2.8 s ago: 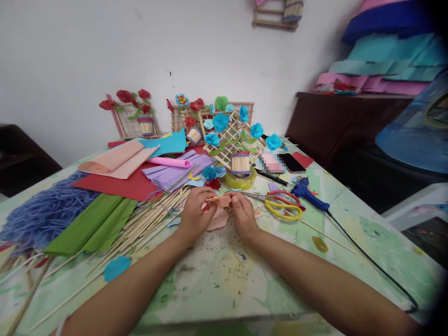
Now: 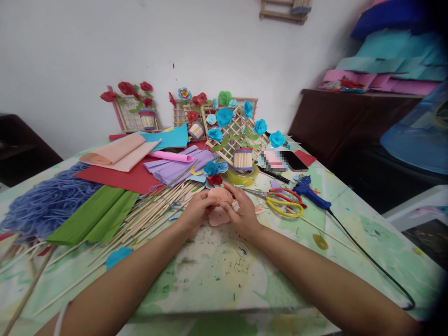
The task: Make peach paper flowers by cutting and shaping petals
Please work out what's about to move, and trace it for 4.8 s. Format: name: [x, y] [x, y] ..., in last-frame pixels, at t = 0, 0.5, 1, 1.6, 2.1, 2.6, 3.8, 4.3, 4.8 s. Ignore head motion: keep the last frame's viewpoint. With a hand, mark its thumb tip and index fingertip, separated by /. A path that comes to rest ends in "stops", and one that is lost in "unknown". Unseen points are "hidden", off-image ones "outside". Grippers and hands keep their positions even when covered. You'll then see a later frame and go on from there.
small peach paper petal piece: [220, 196] [220, 199] [222, 199] [230, 192] [229, 192] [225, 197] [225, 199] stops
large peach paper petal cutout: hidden hidden hidden [213, 189] [210, 189] [192, 195] stops
left hand: [222, 201]/[224, 198] [224, 201]/[226, 198] [217, 189]/[225, 194] [216, 191]/[214, 189] [206, 189]/[207, 188] [213, 187]/[216, 186] [223, 202]/[223, 196] stops
right hand: [222, 203]/[222, 184] [228, 197]/[225, 196] [232, 194]/[231, 197] [237, 188]/[236, 190] [236, 190]/[235, 187] [233, 194]/[231, 191] [231, 199]/[228, 189] [229, 199]/[227, 192] [229, 200]/[228, 198]

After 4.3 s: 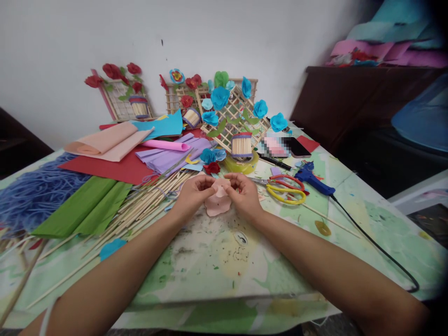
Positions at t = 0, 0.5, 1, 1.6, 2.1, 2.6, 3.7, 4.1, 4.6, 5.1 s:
small peach paper petal piece: [221, 189] [221, 189] [228, 177] [225, 180] [226, 178] [232, 173] [223, 185] [218, 187] [223, 190] [221, 189]
left hand: [220, 189]/[219, 184] [219, 189]/[219, 185] [208, 175]/[206, 173] [221, 186]/[221, 186] [218, 184]/[220, 187] [218, 192]/[220, 195] [221, 184]/[222, 180] [220, 184]/[217, 182] [225, 190]/[222, 189] [220, 188]/[217, 179]
right hand: [226, 187]/[224, 180] [226, 188]/[225, 186] [233, 176]/[233, 178] [227, 181]/[228, 184] [231, 178]/[231, 181] [235, 173]/[236, 177] [220, 185]/[222, 193] [220, 187]/[220, 190] [225, 187]/[224, 184] [228, 188]/[227, 181]

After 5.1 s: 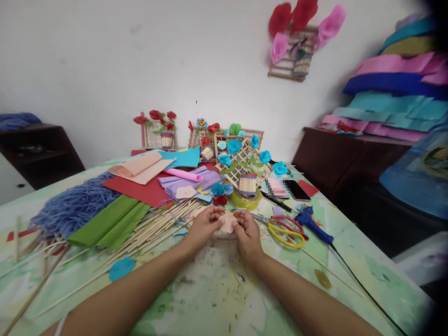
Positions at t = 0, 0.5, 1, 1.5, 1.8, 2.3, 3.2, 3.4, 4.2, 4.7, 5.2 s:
left hand: [227, 222]/[225, 213] [225, 218]/[221, 216] [229, 221]/[228, 216] [227, 219]/[226, 220] [227, 217]/[226, 215] [224, 215]/[223, 210] [227, 222]/[229, 222] [228, 220]/[228, 219] [228, 220]/[227, 223] [229, 223]/[228, 220] [229, 221]/[227, 219]
right hand: [233, 223]/[233, 215] [232, 222]/[229, 217] [231, 222]/[231, 216] [231, 220]/[230, 220] [232, 219]/[230, 219] [231, 221]/[229, 224] [237, 219]/[234, 229] [233, 222]/[231, 227] [231, 224]/[233, 231] [234, 221]/[233, 227] [235, 220]/[235, 225]

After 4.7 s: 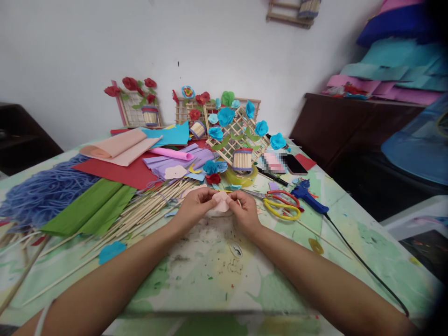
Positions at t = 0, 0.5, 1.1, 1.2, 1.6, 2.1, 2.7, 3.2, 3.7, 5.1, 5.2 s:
right hand: [228, 199]/[227, 204] [229, 197]/[229, 202] [227, 198]/[232, 184] [226, 199]/[230, 187] [225, 198]/[224, 196] [226, 196]/[224, 196] [229, 197]/[225, 193] stops

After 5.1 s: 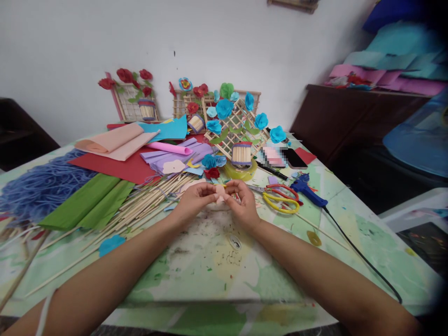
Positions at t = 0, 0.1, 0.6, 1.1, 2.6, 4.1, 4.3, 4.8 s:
right hand: [225, 195]/[228, 186] [223, 196]/[226, 188] [224, 196]/[226, 187] [220, 199]/[221, 194] [223, 194]/[222, 196] stops

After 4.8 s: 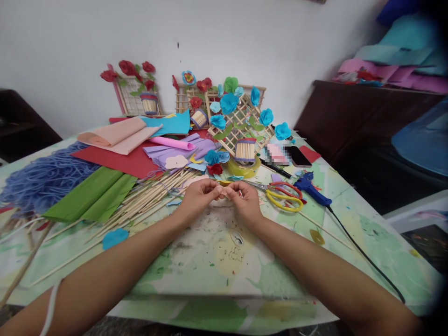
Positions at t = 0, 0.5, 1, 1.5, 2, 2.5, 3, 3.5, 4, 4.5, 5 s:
left hand: [226, 189]/[223, 191] [228, 192]/[225, 194] [228, 195]/[226, 203] [227, 193]/[224, 195] [227, 190]/[225, 190] [226, 190]/[225, 193] [226, 193]/[224, 190] stops

